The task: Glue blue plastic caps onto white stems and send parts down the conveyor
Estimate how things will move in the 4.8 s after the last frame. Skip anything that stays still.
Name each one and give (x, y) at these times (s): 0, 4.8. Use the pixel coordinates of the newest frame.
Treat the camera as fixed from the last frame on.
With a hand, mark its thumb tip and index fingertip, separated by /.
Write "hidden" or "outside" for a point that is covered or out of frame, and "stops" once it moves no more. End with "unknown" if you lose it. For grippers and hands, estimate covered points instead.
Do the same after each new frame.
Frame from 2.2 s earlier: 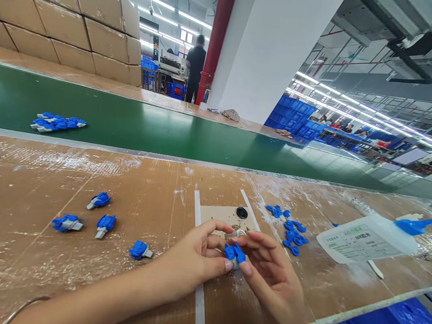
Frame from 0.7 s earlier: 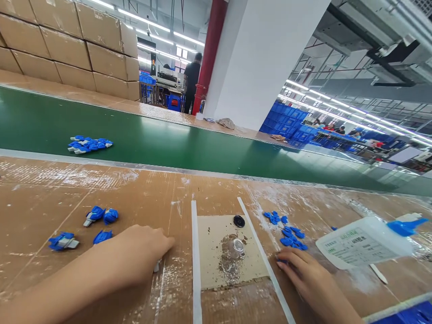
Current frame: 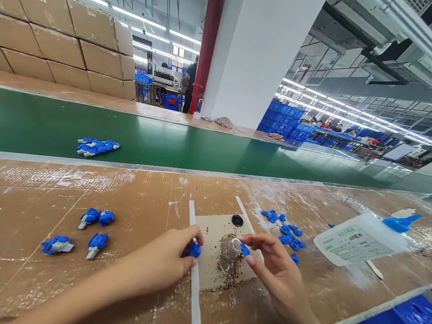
left hand: (193, 262)/(201, 252) (145, 162)/(141, 154)

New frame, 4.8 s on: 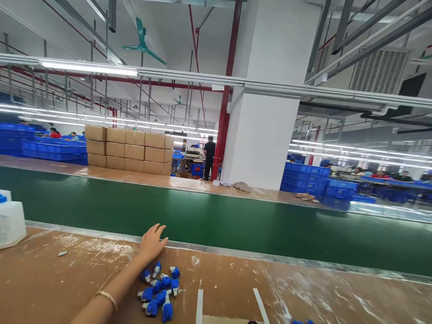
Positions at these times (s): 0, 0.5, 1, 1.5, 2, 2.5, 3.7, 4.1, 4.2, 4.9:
bunch of blue and white parts: (159, 290) (159, 290) (182, 317) outside outside outside stops
left hand: (172, 237)/(170, 230) (170, 249)/(166, 242) (179, 311)/(188, 302) outside outside outside outside outside outside (146, 308)/(145, 315)

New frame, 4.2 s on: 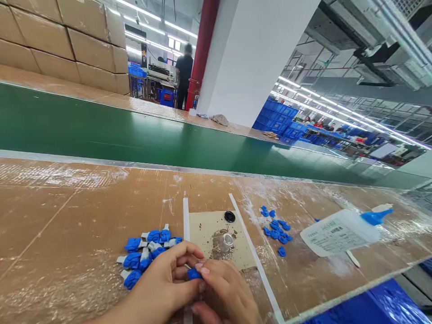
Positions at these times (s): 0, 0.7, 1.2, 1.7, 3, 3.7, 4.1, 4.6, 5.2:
blue and white plastic part: (194, 274) (139, 252) (92, 234) stops
blue and white plastic part: hidden (174, 244) (181, 241) (191, 246) (203, 275) (180, 226) (131, 219) (77, 211) (77, 211)
blue plastic cap: hidden (278, 250) (275, 261) (256, 254) (208, 274) hidden hidden hidden hidden
blue plastic cap: hidden hidden hidden hidden hidden hidden hidden (280, 240) (228, 244)
left hand: (211, 287)/(204, 263) (120, 222)/(120, 227) (177, 247)/(184, 244) (199, 257)/(202, 246) (209, 278)/(205, 256) (185, 233)/(186, 226) (107, 200)/(108, 213) (166, 236)/(176, 234) (167, 232)/(177, 232)
right hand: (205, 305)/(205, 272) (275, 248)/(272, 243) (281, 281)/(270, 266) (260, 262)/(258, 245) (209, 290)/(214, 268) (278, 240)/(273, 234) (277, 237)/(274, 241) (279, 240)/(277, 238) (234, 251)/(228, 237)

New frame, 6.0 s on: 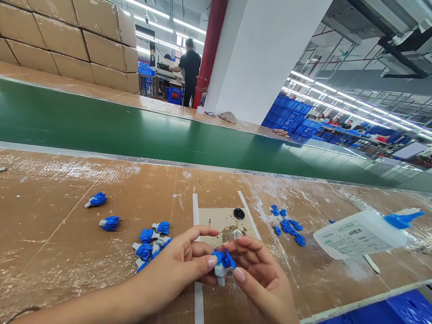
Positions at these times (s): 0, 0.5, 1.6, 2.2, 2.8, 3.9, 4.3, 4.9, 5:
blue and white plastic part: (220, 263) (205, 241) (113, 203) stops
blue and white plastic part: (162, 228) hidden (165, 227) (199, 238) (215, 269) (141, 205) (127, 193) stops
blue and white plastic part: hidden hidden hidden hidden hidden (170, 244) (170, 244) (184, 225) (188, 228)
blue plastic cap: hidden hidden hidden (238, 238) (229, 263) hidden hidden hidden hidden
left hand: (224, 259)/(220, 238) (215, 243)/(207, 227) (161, 232)/(166, 232) (202, 236)/(206, 223) (224, 264)/(220, 243) (138, 196)/(145, 200) (165, 246)/(171, 245) (186, 235)/(191, 222) (194, 239)/(198, 227)
right hand: (237, 268)/(239, 243) (242, 252)/(241, 235) (282, 246)/(277, 243) (240, 242)/(239, 223) (233, 276)/(236, 239) (271, 212)/(272, 214) (271, 223)/(266, 221) (274, 230)/(266, 227) (269, 233)/(263, 224)

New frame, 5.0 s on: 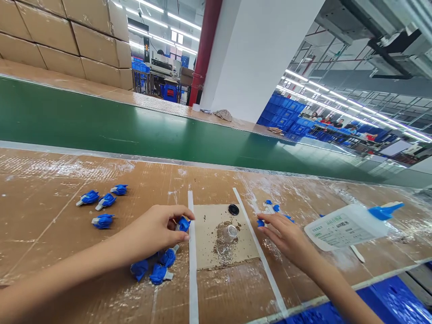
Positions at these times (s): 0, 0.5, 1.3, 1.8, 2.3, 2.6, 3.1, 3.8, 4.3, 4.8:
blue and white plastic part: (183, 225) (193, 233) (212, 258) (195, 252) (157, 226) (135, 211) (99, 186) stops
blue and white plastic part: hidden hidden hidden hidden hidden hidden hidden (160, 219) (192, 229) (198, 242)
blue plastic cap: (261, 222) (236, 232) (224, 252) hidden hidden hidden hidden hidden hidden hidden
blue plastic cap: hidden hidden hidden hidden hidden hidden hidden (257, 220) (248, 227) (237, 241)
left hand: (188, 235)/(192, 223) (206, 242)/(202, 229) (219, 267)/(212, 239) (217, 259)/(209, 238) (150, 189)/(157, 195) (131, 189)/(133, 196) (141, 232)/(143, 234) (156, 220)/(159, 218) (196, 232)/(197, 219) (207, 250)/(208, 224)
right hand: (262, 227)/(256, 219) (239, 238)/(238, 222) (231, 258)/(231, 236) (200, 279)/(212, 249) (271, 197)/(273, 198) (261, 200)/(265, 202) (264, 218)/(264, 224) (259, 220)/(253, 218) (251, 230)/(247, 216) (241, 246)/(240, 227)

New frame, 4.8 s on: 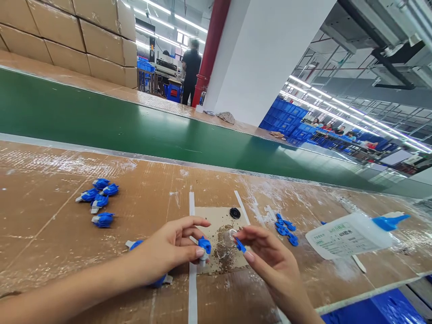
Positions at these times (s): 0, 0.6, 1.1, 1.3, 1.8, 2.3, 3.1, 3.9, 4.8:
blue and white plastic part: (204, 247) (209, 259) (193, 228) (171, 216) (131, 194) stops
blue and white plastic part: hidden hidden hidden (169, 258) (176, 251) (182, 244) (200, 246) (209, 254) (147, 220)
blue plastic cap: (240, 246) (220, 260) hidden hidden hidden hidden hidden hidden hidden
blue plastic cap: hidden hidden hidden hidden hidden hidden (238, 239) (214, 255) hidden
left hand: (211, 254)/(210, 227) (217, 268)/(219, 231) (198, 232)/(199, 220) (152, 198)/(161, 201) (173, 249)/(169, 248) (185, 248)/(181, 251) (199, 257)/(206, 245) (219, 266)/(214, 239) unknown
right hand: (244, 252)/(244, 231) (222, 271)/(229, 245) (246, 243)/(248, 227) (280, 220)/(278, 221) (276, 224)/(277, 225) (276, 222)/(276, 224) (243, 246)/(242, 228) (211, 274)/(215, 249) (275, 212)/(275, 211)

